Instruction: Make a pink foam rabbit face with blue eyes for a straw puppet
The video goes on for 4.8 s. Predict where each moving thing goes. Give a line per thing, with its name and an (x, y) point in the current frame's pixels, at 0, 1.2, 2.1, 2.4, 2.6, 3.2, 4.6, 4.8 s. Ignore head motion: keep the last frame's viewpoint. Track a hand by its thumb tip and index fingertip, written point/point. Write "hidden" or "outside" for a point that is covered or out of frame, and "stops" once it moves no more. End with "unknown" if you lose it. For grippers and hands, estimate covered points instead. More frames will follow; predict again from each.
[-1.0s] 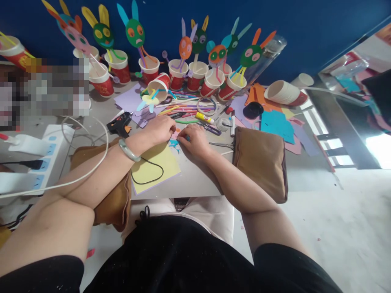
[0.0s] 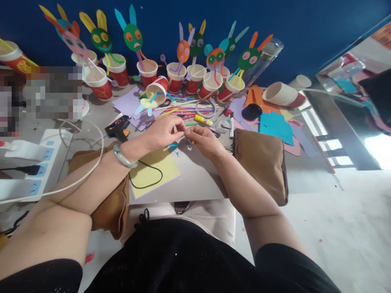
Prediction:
red paper cup with pale yellow rabbit puppet: (157, 90) (157, 90) (156, 90) (158, 78) (157, 78) (157, 78) (145, 79) (145, 79)
left hand: (182, 133)/(183, 134) (183, 133)/(182, 135) (179, 150)/(178, 151) (179, 149)/(179, 151) (179, 149)/(179, 151) (178, 149)/(178, 152) stops
right hand: (183, 131)/(186, 136) (184, 133)/(187, 136) (165, 85)/(164, 85) (168, 72)/(166, 71) (169, 73)/(167, 73) (169, 69)/(167, 68) (160, 101)/(159, 100) (165, 101)/(169, 99)

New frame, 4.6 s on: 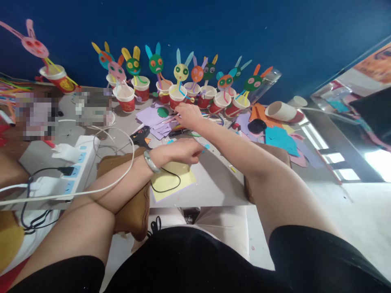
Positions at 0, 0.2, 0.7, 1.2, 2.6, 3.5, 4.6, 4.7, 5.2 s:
black-handled scissors: (232, 158) (232, 158) (232, 158) (232, 158) (232, 158) (232, 158) (232, 158) (230, 158) (233, 149)
left hand: (194, 158)/(193, 159) (194, 159)/(194, 159) (193, 159)/(194, 160) (194, 160)/(193, 159) (191, 161)/(193, 162) (190, 161)/(191, 162) (205, 146)/(199, 146) (205, 145)/(199, 145) (209, 145)/(202, 145)
right hand: (177, 115)/(175, 114) (180, 115)/(183, 113) (177, 116)/(179, 116) (180, 118)/(180, 118) (147, 123)/(141, 123) (181, 119)/(177, 118) (239, 158)/(239, 157) (236, 161)/(237, 158) (233, 147)/(236, 146)

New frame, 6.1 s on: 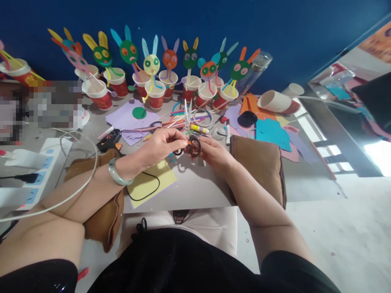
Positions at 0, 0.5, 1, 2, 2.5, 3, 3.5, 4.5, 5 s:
black-handled scissors: (188, 136) (191, 141) (205, 135) (203, 137) stops
right hand: (192, 141)/(191, 149) (188, 155)/(181, 160) (191, 148)/(192, 147) (186, 151)/(192, 154) (185, 152)/(190, 153) (186, 149)/(193, 152) (186, 151)/(192, 154) (188, 148)/(193, 155) (186, 149)/(190, 153)

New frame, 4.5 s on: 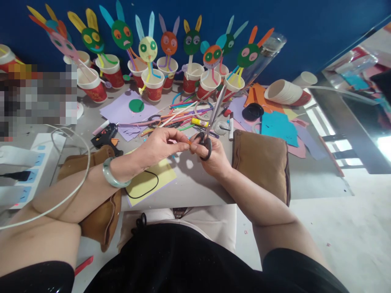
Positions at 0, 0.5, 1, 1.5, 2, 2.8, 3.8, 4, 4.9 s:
black-handled scissors: (206, 133) (206, 134) (206, 133) (204, 134) (206, 132) (206, 132) (198, 149) stops
small orange foam piece: (190, 145) (189, 145) (188, 145) (188, 145) (188, 144) (189, 145) (185, 137) stops
left hand: (193, 146)/(188, 145) (192, 143)/(187, 145) (191, 147)/(185, 148) (188, 147)/(184, 148) (190, 146)/(185, 147) (189, 147)/(186, 147) (184, 137)/(183, 138) stops
right hand: (188, 144)/(193, 151) (186, 146)/(190, 150) (187, 144)/(192, 149) (185, 146)/(191, 151) (187, 144)/(192, 149) (187, 143)/(193, 148) (196, 167)/(198, 158) (196, 167)/(201, 159) (195, 168)/(204, 160)

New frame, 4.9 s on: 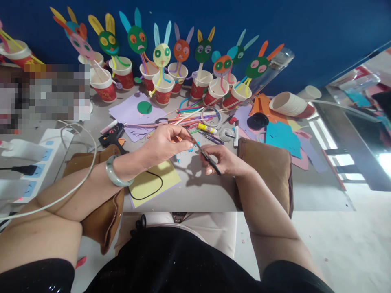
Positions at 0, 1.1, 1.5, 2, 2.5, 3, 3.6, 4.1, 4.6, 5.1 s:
black-handled scissors: (205, 155) (203, 153) (201, 152) (200, 152) (200, 151) (207, 142) (215, 140) stops
small orange foam piece: (194, 142) (194, 141) (193, 140) (193, 139) (192, 139) (194, 141) (196, 148) stops
left hand: (193, 145)/(193, 144) (194, 142)/(192, 143) (193, 142)/(192, 143) (192, 141)/(191, 142) (192, 140)/(191, 142) (195, 140)/(190, 144) (197, 149)/(191, 152) stops
right hand: (203, 173)/(210, 165) (202, 172)/(205, 163) (200, 171)/(204, 164) (198, 169)/(202, 163) (197, 169)/(202, 163) (197, 154)/(201, 155) (194, 152)/(200, 153) stops

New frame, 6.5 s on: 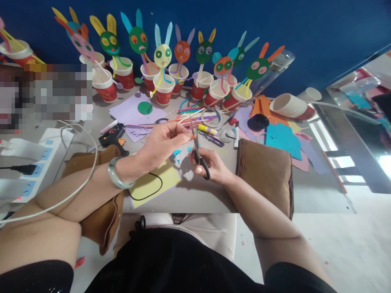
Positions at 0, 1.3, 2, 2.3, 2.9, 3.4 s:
black-handled scissors: (197, 153) (198, 155) (198, 154) (197, 153) (197, 153) (209, 144)
right hand: (194, 171)/(196, 166) (196, 175)/(199, 168) (195, 174)/(199, 169) (196, 174)/(198, 169) (195, 173)/(198, 169) (200, 156)/(201, 161)

